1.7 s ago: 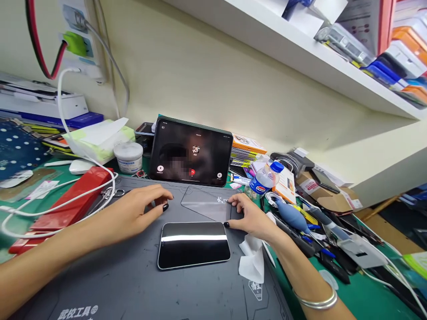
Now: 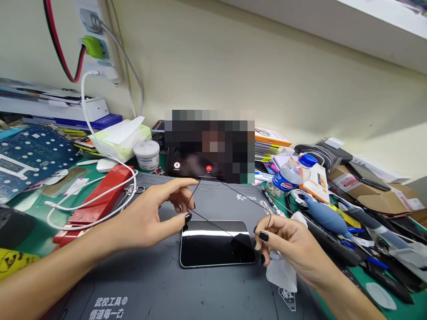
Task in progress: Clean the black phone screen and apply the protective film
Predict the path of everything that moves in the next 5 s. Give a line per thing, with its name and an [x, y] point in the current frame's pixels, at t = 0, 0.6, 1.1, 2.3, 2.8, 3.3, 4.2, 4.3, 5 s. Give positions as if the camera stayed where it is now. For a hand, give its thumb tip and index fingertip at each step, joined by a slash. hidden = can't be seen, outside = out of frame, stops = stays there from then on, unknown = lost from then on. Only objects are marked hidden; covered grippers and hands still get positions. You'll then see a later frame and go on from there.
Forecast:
clear screen protector with black rim: [229, 209] [229, 211] [231, 211] [230, 212] [224, 218] [226, 225] [201, 272] [199, 269] [238, 194]
left hand: [183, 210]/[199, 187] [184, 201]/[197, 186] [172, 183]/[172, 193] [202, 213]/[177, 236] [196, 239]/[175, 241] [186, 193]/[162, 222] [203, 234]/[191, 249] [199, 223]/[186, 244] [170, 182]/[167, 190]
right hand: [255, 230]/[259, 241] [256, 234]/[255, 244] [257, 229]/[257, 239] [259, 234]/[258, 246] [257, 240]/[257, 250] [264, 236]/[261, 244] [242, 264]/[236, 272] [241, 264]/[235, 272] [269, 212]/[262, 217]

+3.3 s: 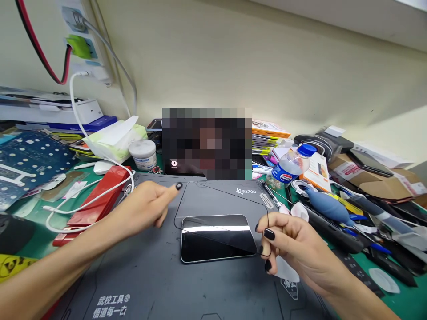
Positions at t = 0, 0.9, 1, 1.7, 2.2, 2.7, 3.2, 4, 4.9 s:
clear screen protector with black rim: [222, 219] [201, 266] [198, 263] [232, 187] [231, 224] [220, 234] [216, 236] stops
left hand: [182, 189]/[160, 220] [201, 229]/[189, 244] [196, 219]/[185, 240] [166, 180]/[164, 188] [187, 239]/[196, 201] [186, 256]/[187, 225] [185, 261]/[185, 233] [186, 262]/[182, 235] [188, 265]/[184, 234]
right hand: [261, 228]/[260, 236] [241, 257]/[236, 265] [240, 257]/[235, 265] [269, 204]/[261, 209] [269, 217]/[262, 222] [248, 249]/[236, 215] [247, 242]/[233, 234] [244, 244]/[232, 238] [246, 244]/[235, 239]

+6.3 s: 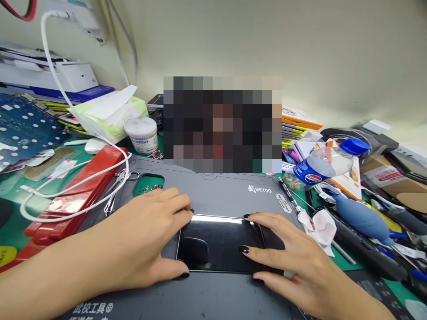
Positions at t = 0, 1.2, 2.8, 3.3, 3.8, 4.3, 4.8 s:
left hand: [181, 261]/[186, 230] [189, 267]/[180, 238] unknown
right hand: [257, 258]/[245, 251] [263, 270]/[246, 256] [253, 264]/[246, 256] [253, 261]/[246, 256] [257, 256]/[243, 250] [261, 259]/[245, 251] [263, 264]/[246, 255]

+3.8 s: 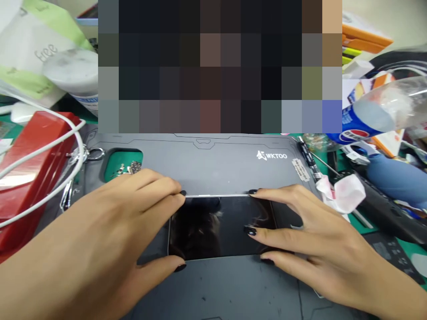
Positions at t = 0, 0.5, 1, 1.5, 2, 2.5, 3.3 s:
clear screen protector with black rim: [222, 226] [222, 225] [222, 226] [228, 220] [224, 228] stops
left hand: [176, 234]/[180, 220] [179, 238]/[175, 225] [187, 237]/[171, 228] [183, 227]/[186, 213] [175, 250]/[176, 218] [179, 251]/[173, 222] [175, 253]/[173, 228]
right hand: [267, 239]/[250, 235] [271, 237]/[252, 233] [272, 241]/[253, 236] [259, 228]/[254, 196] [274, 243]/[255, 239] [269, 239]/[251, 236] [269, 240]/[253, 236]

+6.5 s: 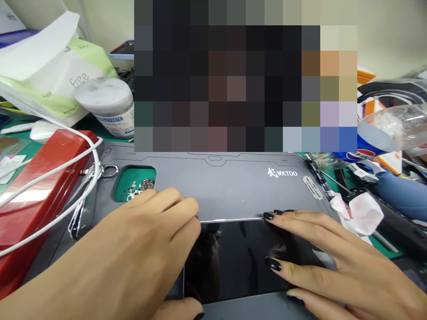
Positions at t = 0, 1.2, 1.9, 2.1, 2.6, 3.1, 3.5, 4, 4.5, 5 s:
white cleaning wipe: [325, 260] outside [273, 280] [322, 280] [320, 294] outside stops
clear screen protector with black rim: [240, 260] [242, 272] stops
left hand: [198, 292]/[178, 254] [182, 286]/[187, 241] [183, 286]/[189, 233] [183, 284]/[189, 233] [187, 309]/[211, 243] [189, 289]/[203, 241] [188, 278]/[183, 255] [187, 268]/[175, 247] [189, 271]/[180, 243] [190, 310]/[201, 235]

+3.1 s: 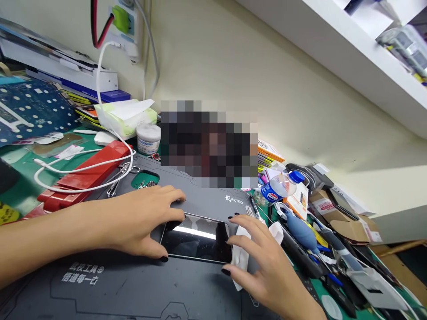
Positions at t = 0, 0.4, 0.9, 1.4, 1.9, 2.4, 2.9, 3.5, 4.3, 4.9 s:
left hand: [160, 252]/[176, 225] [162, 244]/[163, 229] [163, 237]/[159, 224] [164, 239]/[162, 223] [158, 264]/[175, 222] [160, 268]/[184, 222] [157, 282]/[187, 234] [158, 283]/[186, 235] [158, 276]/[189, 227] [159, 249]/[180, 219]
right hand: [227, 257]/[228, 248] [227, 260]/[230, 251] [225, 253]/[228, 242] [223, 248]/[222, 233] [210, 255]/[210, 226] [196, 265]/[200, 227] [192, 276]/[195, 234] [191, 279]/[195, 237] [200, 272]/[203, 231] [240, 242]/[238, 246]

